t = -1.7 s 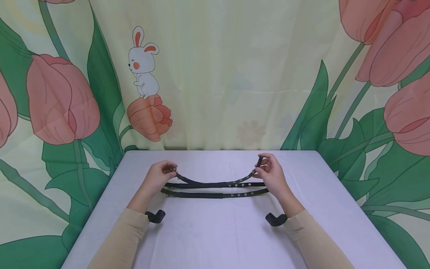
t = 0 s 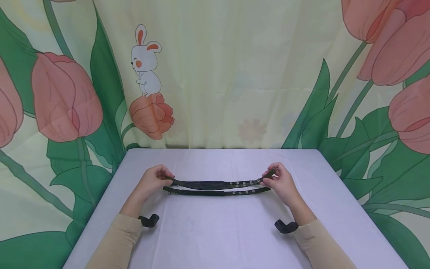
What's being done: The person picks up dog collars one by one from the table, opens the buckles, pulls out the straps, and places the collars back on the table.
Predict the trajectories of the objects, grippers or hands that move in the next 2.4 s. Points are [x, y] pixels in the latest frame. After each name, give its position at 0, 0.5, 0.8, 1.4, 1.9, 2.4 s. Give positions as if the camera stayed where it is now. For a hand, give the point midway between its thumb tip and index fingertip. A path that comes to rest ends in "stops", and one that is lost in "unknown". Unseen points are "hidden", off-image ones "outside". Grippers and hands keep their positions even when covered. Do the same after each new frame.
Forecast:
black dog collar with metal eyelets: [218, 185] [219, 191] [219, 195] [219, 203] stops
left hand: [173, 180] [172, 184] [171, 187] [170, 195] [166, 196] [163, 195]
right hand: [268, 176] [270, 184] [271, 187] [270, 194] [270, 195] [273, 195]

